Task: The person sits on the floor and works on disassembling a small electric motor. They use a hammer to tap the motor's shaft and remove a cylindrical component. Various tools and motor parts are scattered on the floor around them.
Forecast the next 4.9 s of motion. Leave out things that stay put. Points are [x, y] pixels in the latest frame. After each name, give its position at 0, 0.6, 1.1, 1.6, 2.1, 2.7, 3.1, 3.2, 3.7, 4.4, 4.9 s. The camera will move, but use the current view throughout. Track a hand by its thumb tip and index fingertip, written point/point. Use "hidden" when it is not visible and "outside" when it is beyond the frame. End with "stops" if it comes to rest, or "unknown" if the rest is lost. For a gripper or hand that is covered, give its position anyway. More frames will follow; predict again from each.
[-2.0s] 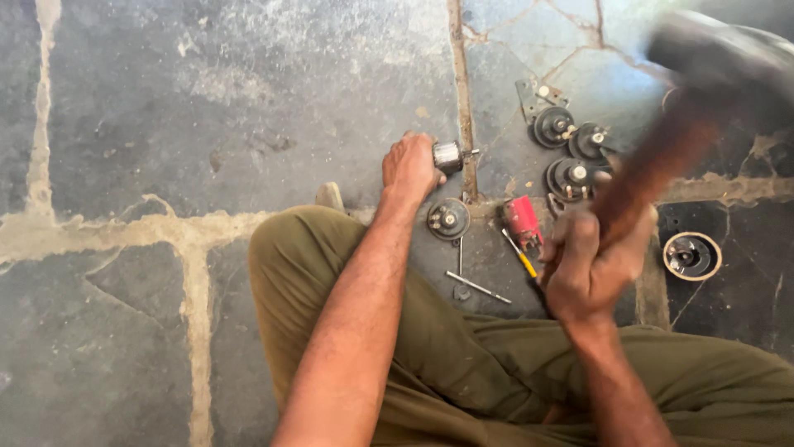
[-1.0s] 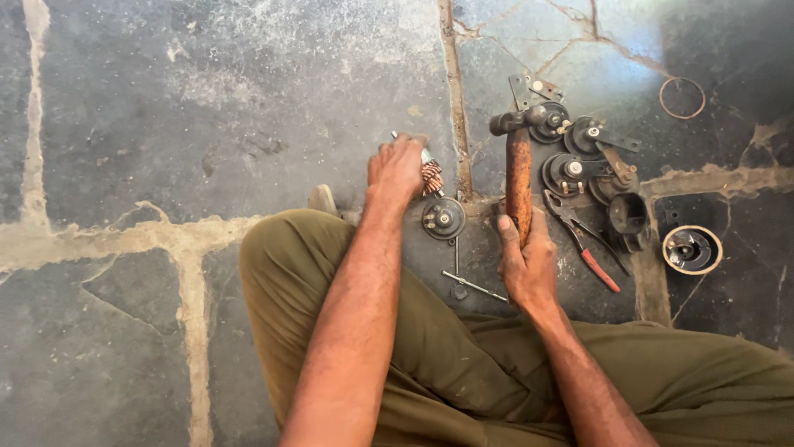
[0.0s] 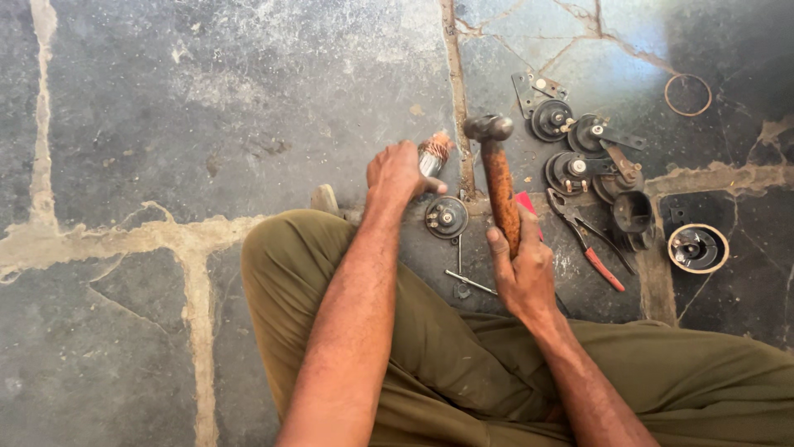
ball-peen hammer with wooden handle: [498, 176] [503, 173] [467, 190] [534, 171] [479, 190] [512, 180] [751, 207] [509, 182] [561, 186] [507, 187] [561, 174]
left hand: [444, 193]/[408, 163] [442, 199]/[412, 169] [429, 197]/[419, 182] [420, 177]/[448, 147] [432, 190]/[422, 155] [428, 193]/[418, 159] [430, 191]/[418, 158] [431, 191]/[420, 158] [426, 191]/[414, 158] [419, 195]/[409, 160] [422, 197]/[413, 151]
right hand: [493, 229]/[515, 204] [496, 226]/[519, 200] [475, 234]/[489, 217] [523, 216]/[531, 204] [484, 231]/[500, 213] [513, 225]/[521, 213] [573, 247]/[571, 228] [518, 233]/[518, 224] [530, 243]/[522, 224] [505, 230]/[517, 223] [546, 222]/[555, 207]

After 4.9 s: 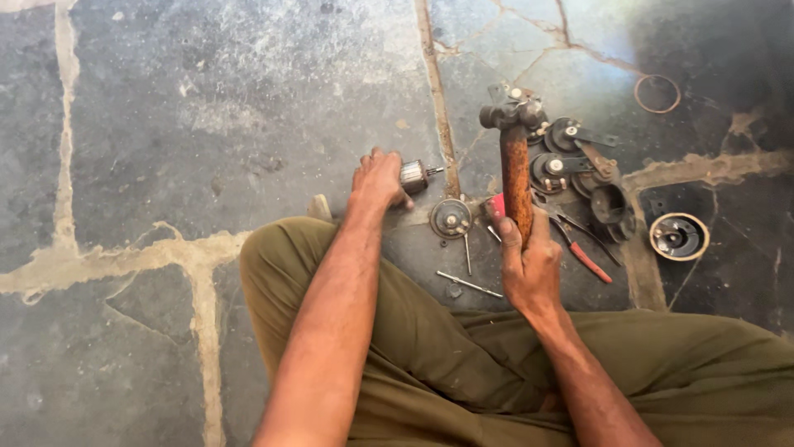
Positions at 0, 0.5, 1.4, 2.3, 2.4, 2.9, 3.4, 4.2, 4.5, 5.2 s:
ball-peen hammer with wooden handle: [516, 171] [565, 162] [486, 194] [561, 153] [557, 164] [471, 187] [472, 187] [470, 202] [499, 191] [491, 188]
motor armature with copper windings: [413, 175] [413, 180] [405, 179] [418, 182] [424, 178] [428, 175] [432, 171] stops
left hand: [405, 207]/[394, 166] [393, 196]/[392, 169] [386, 200]/[386, 167] [398, 200]/[399, 168] [401, 190]/[405, 159] [411, 199]/[412, 150] [416, 198]/[414, 156] [420, 196]/[420, 164] [418, 196]/[418, 168] [423, 200]/[412, 171]
right hand: [505, 215]/[516, 202] [515, 231]/[522, 212] [482, 224]/[485, 236] [534, 215]/[536, 204] [534, 222]/[545, 202] [477, 228]/[497, 195] [480, 231]/[499, 196] [481, 240]/[505, 198] [485, 241]/[512, 199] [494, 233]/[525, 195]

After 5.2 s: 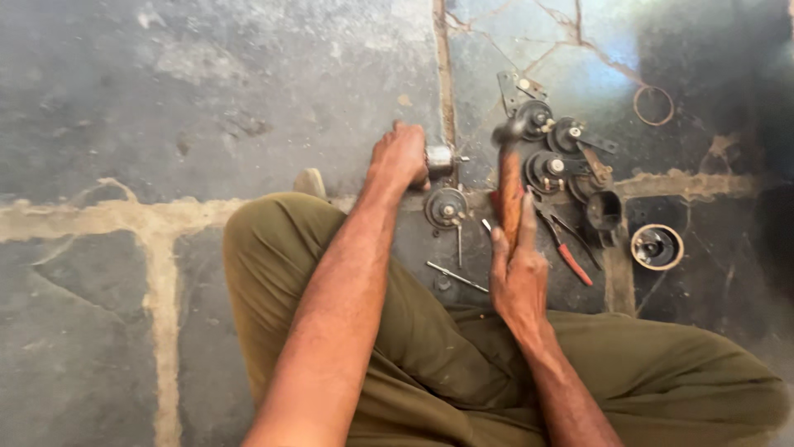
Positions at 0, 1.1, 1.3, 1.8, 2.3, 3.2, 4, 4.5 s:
ball-peen hammer with wooden handle: [510, 186] [510, 197] [499, 192] [508, 186] [488, 207] [505, 228] [479, 206] [495, 202]
motor armature with copper windings: [438, 159] [432, 163] [433, 162] [431, 162] [446, 171] [500, 182] [487, 131] [422, 153]
left hand: [421, 186]/[412, 153] [423, 184]/[404, 158] [422, 186]/[405, 157] [425, 183]/[411, 156] [435, 186]/[429, 162] [482, 179]/[503, 172] [468, 127]/[474, 124] [416, 136]/[403, 162]
right hand: [500, 232]/[537, 196] [479, 238]/[515, 199] [486, 234]/[516, 200] [492, 233]/[522, 201] [487, 238]/[516, 199] [563, 200]/[624, 167] [472, 252]/[494, 218] [490, 229]/[502, 214]

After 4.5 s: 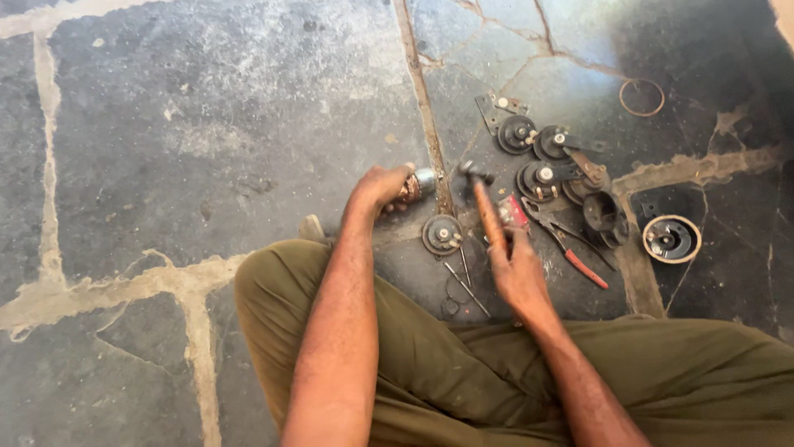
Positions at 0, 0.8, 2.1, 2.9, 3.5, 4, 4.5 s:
ball-peen hammer with wooden handle: [489, 217] [486, 197] [520, 182] [481, 214] [482, 205] [484, 214] [478, 222]
left hand: [412, 168]/[407, 192] [426, 216]/[411, 181] [434, 200]/[427, 167] [437, 195]/[417, 167] [434, 177]/[406, 168] [431, 172]/[407, 175] [432, 167]/[408, 197]
right hand: [494, 243]/[506, 227] [486, 238]/[510, 204] [502, 220]/[516, 196] [468, 233]/[468, 221] [474, 221]/[482, 203] [478, 221]/[475, 207] [472, 232]/[469, 219]

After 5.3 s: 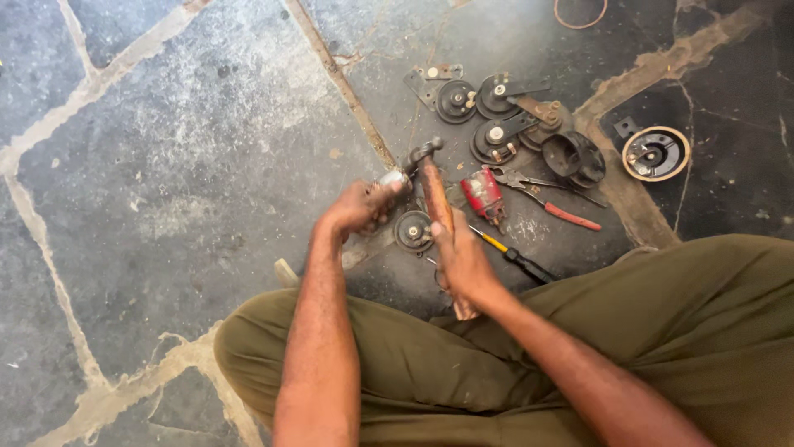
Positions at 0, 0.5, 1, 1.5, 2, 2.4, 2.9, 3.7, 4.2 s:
ball-peen hammer with wooden handle: [438, 205] [445, 211] [441, 218] [473, 185] [459, 196] [447, 218] [435, 215] [442, 218] [439, 229]
left hand: [403, 185]/[384, 215] [398, 187]/[384, 216] [391, 183]/[382, 215] [396, 194]/[376, 188] [392, 186]/[370, 186] [385, 178]/[378, 192] [380, 173]/[384, 206] [396, 210]/[378, 178] [392, 210]/[375, 184]
right hand: [445, 210]/[447, 190] [440, 224]/[436, 214] [438, 236]/[436, 228] [467, 211]/[472, 195] [453, 218]/[455, 202] [451, 217]/[451, 194] [430, 235]/[428, 237] [446, 232]/[447, 220] [446, 234]/[445, 224]

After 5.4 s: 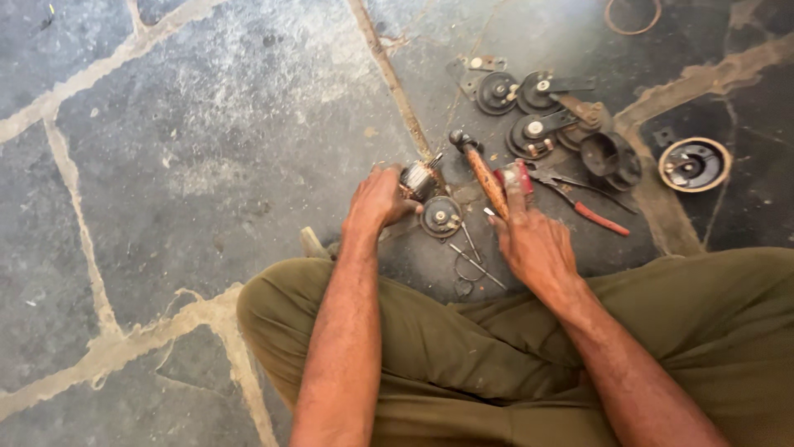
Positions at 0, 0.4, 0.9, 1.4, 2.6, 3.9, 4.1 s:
ball-peen hammer with wooden handle: [489, 186] [476, 183] [486, 205] [486, 205] [486, 205] [516, 156] [533, 158]
motor armature with copper windings: [418, 179] [415, 182] [417, 187] [426, 204] hidden [430, 191] [432, 199]
short thin metal pin: [470, 241] [470, 241] [470, 241] [455, 202] hidden [425, 148] [432, 151]
left hand: [420, 212]/[404, 174] [425, 212]/[398, 164] [424, 218]/[399, 168] [428, 237]/[407, 186] [457, 171]/[464, 150] [438, 159]/[435, 151] [442, 164]/[436, 162]
right hand: [493, 221]/[514, 173] [495, 225]/[502, 180] [484, 264]/[486, 263] [483, 251]/[486, 249] [487, 189]/[502, 162] [505, 194]/[519, 188] [521, 211]/[548, 177]

